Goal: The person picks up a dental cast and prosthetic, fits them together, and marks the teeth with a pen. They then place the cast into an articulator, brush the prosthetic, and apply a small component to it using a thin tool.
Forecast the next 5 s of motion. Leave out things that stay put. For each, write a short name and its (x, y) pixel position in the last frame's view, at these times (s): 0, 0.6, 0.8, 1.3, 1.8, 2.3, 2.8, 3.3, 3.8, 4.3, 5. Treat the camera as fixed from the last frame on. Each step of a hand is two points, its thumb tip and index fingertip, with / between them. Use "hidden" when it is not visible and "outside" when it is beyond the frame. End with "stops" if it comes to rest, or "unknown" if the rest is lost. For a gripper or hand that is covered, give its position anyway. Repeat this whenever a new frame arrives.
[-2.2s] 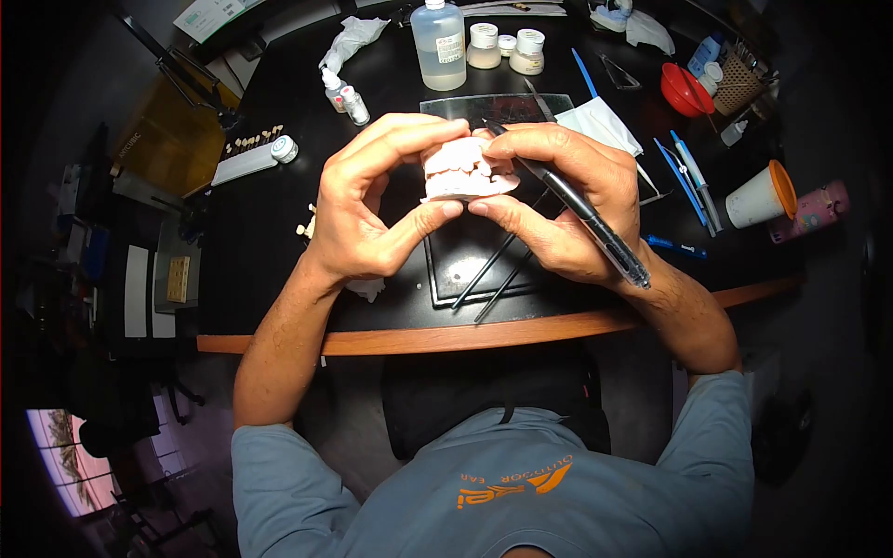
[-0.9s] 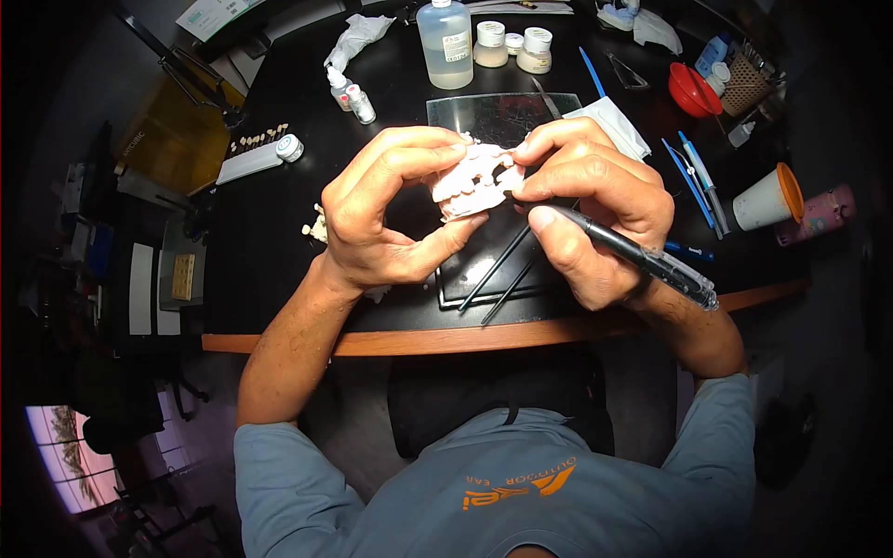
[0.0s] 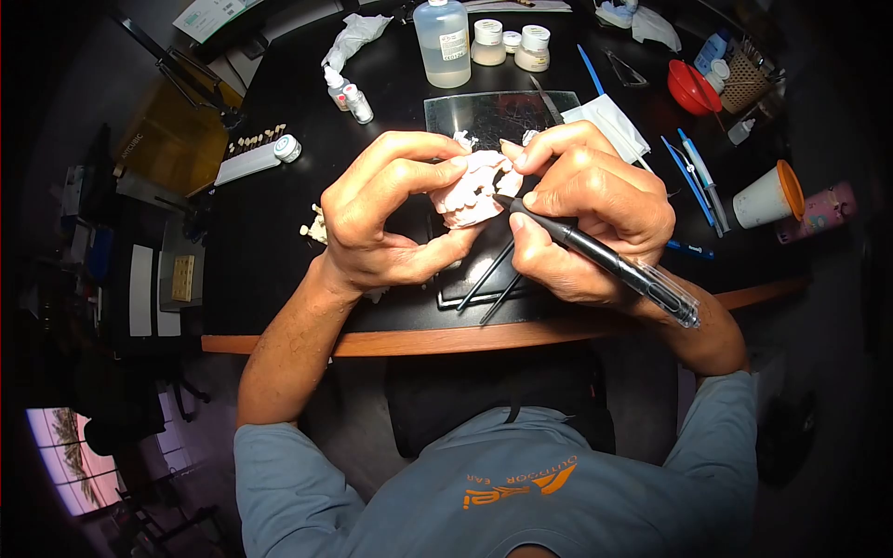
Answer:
left hand: (466, 220)/(462, 166) (472, 220)/(461, 173) (472, 220)/(461, 176) (468, 221)/(462, 177) (466, 220)/(456, 176) (465, 223)/(457, 179) stops

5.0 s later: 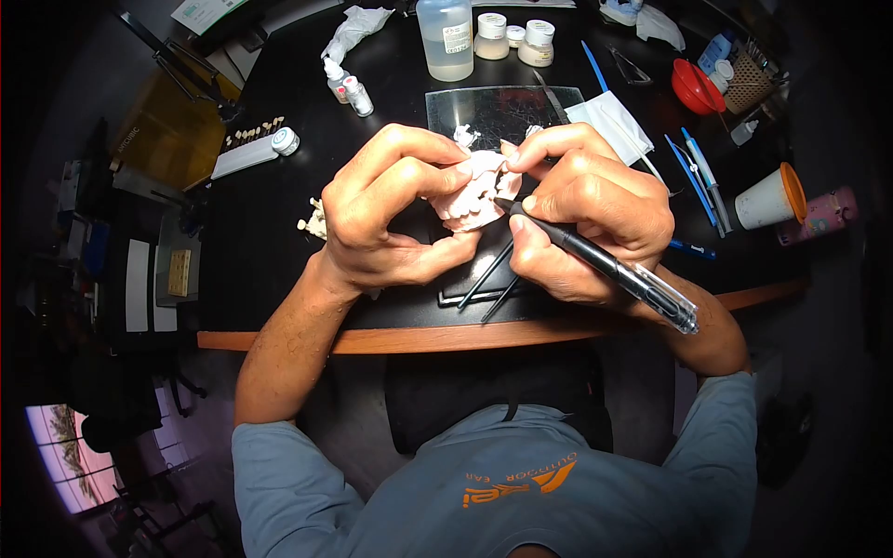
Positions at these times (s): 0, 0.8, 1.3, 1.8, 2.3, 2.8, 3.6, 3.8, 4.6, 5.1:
pale pink plaster dental cast: (474, 190) (475, 189) (475, 189) (468, 182) (451, 170) (452, 165) (456, 169) stops
black pen with clear end: (597, 258) (598, 258) (598, 258) (614, 245) (593, 206) (595, 194) (592, 203) (593, 212) (577, 206) (568, 203)
left hand: (469, 219)/(459, 179) (472, 218)/(459, 179) (472, 218)/(459, 178) (466, 204)/(458, 158) (451, 191)/(451, 135) (450, 188)/(448, 136) (448, 194)/(445, 143) (449, 197)/(453, 150) (458, 199)/(460, 145) (456, 195)/(464, 143)
right hand: (519, 222)/(539, 213) (522, 222)/(539, 218) (521, 226)/(540, 218) (539, 205)/(549, 184) (515, 168)/(525, 139) (512, 156)/(510, 131) (521, 171)/(505, 129) (519, 174)/(502, 137) (512, 185)/(495, 147) (506, 192)/(492, 147)

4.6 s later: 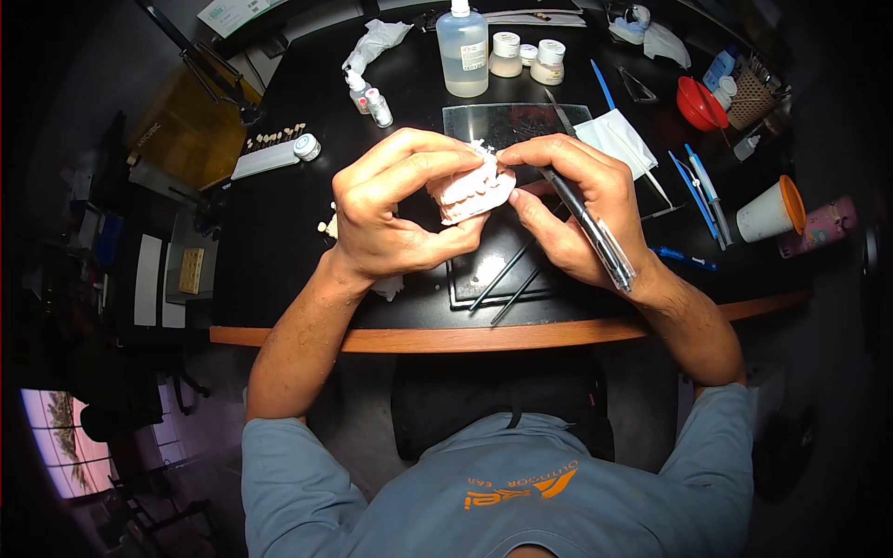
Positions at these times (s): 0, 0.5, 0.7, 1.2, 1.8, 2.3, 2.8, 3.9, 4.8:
pale pink plaster dental cast: (472, 188) (474, 185) (477, 183) (477, 183) (464, 205) (474, 191) (420, 152) hidden hidden
black pen with clear end: (582, 216) (575, 213) (576, 212) (578, 213) (567, 227) (553, 229) (481, 212) hidden (420, 214)
left hand: (473, 207)/(478, 158) (471, 204)/(481, 156) (475, 204)/(482, 155) (472, 207)/(473, 153) (483, 218)/(487, 172) (482, 220)/(479, 158) (433, 180)/(416, 104) (277, 108)/(277, 142) (283, 102)/(279, 144)
right hand: (523, 196)/(509, 161) (518, 203)/(506, 160) (517, 201)/(508, 161) (516, 202)/(510, 161) (513, 212)/(506, 176) (501, 223)/(497, 156) (454, 182)/(450, 115) outside (428, 164)/(398, 154)

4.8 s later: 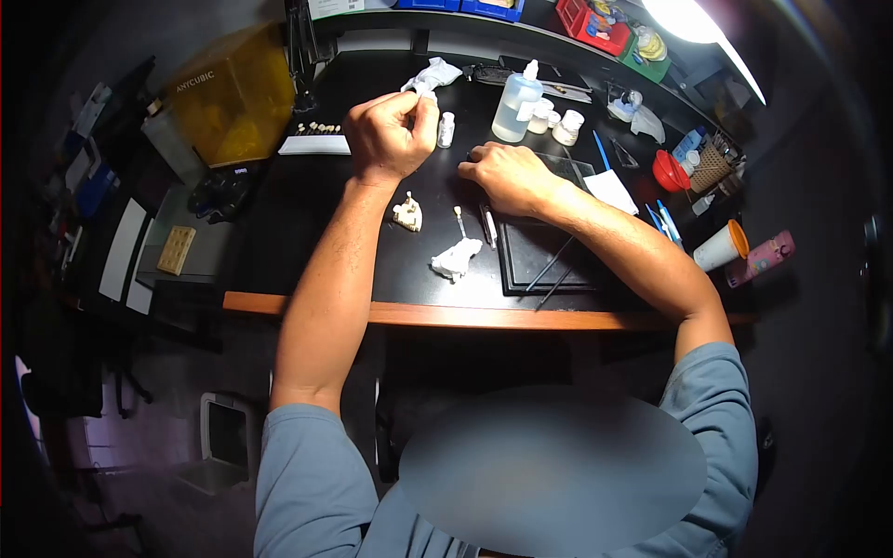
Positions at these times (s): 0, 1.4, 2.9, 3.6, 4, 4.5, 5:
brass articulator with mounted casts: hidden outside outside (638, 13) (627, 113) (538, 159) (515, 128)
left hand: (424, 91)/(404, 123) (445, 102)/(427, 126) (431, 91)/(414, 117) (426, 91)/(413, 118) (450, 104)/(433, 121) (540, 223)/(540, 111) (531, 168)/(513, 101)
right hand: (488, 183)/(462, 170) outside outside (639, 11)/(653, 2) (669, 114)/(645, 97) (582, 138)/(552, 139) (580, 108)/(534, 127)

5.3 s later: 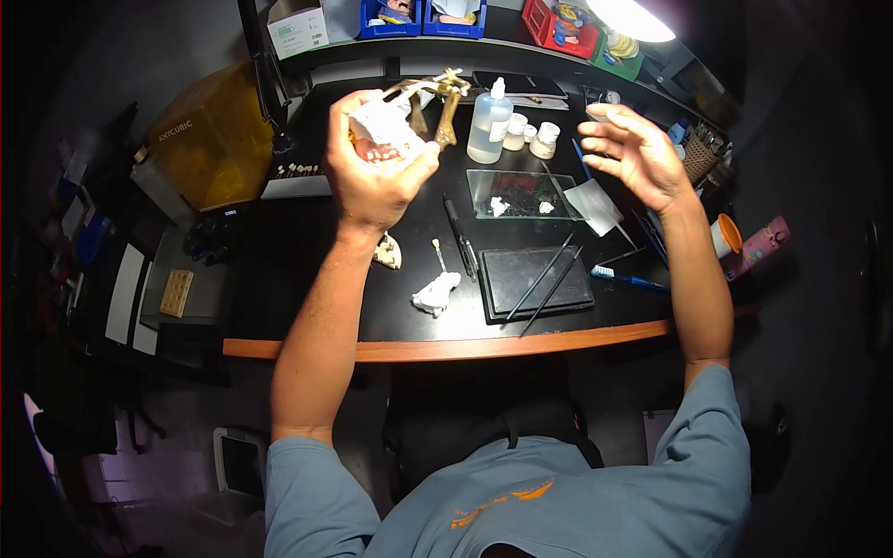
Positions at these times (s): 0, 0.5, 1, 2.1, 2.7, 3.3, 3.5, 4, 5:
brass articulator with mounted casts: (405, 119) (368, 117) (344, 112) (365, 127) (359, 126) (362, 127) (366, 126) (362, 123) (306, 257)
left hand: (433, 149)/(383, 98) (398, 130)/(344, 95) (372, 124)/(320, 99) (394, 145)/(344, 115) (387, 144)/(340, 115) (389, 146)/(342, 115) (392, 146)/(347, 115) (384, 144)/(342, 114) (330, 277)/(286, 244)
right hand: (615, 114)/(589, 111) (641, 159)/(625, 151) (645, 176)/(635, 173) (649, 274)/(645, 270) stops

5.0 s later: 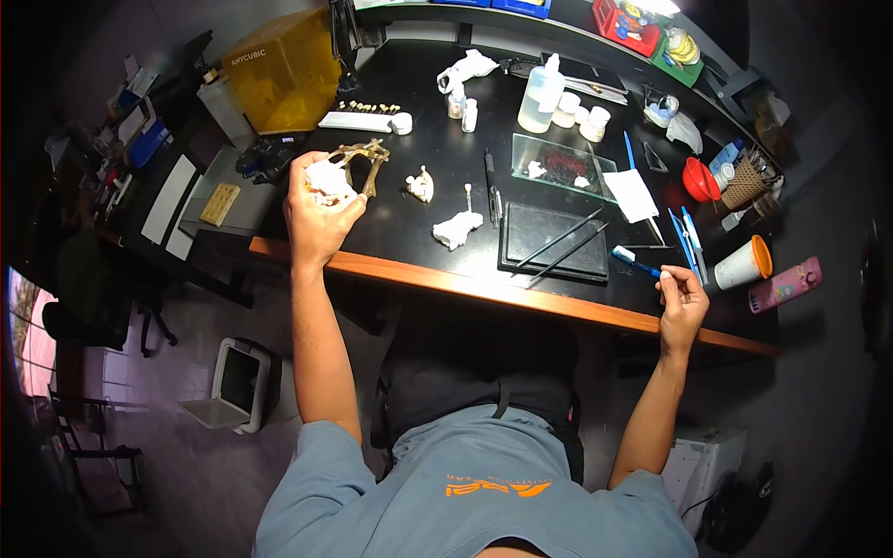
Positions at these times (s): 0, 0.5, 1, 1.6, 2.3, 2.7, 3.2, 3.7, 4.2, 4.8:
pale pink plaster dental cast: hidden hidden hidden hidden outside outside outside outside (554, 26) (569, 175)
left hand: (362, 195)/(330, 157) (375, 210)/(338, 168) (371, 209)/(336, 168) (373, 208)/(336, 167) (373, 210)/(336, 169) (373, 210)/(336, 168) (372, 209)/(335, 168) (371, 206)/(335, 166) (374, 206)/(335, 162) (394, 206)/(388, 196)
right hand: (665, 273)/(663, 268) (646, 187)/(645, 185) outside outside outside outside outside outside (563, 18)/(543, 17) (593, 179)/(567, 170)

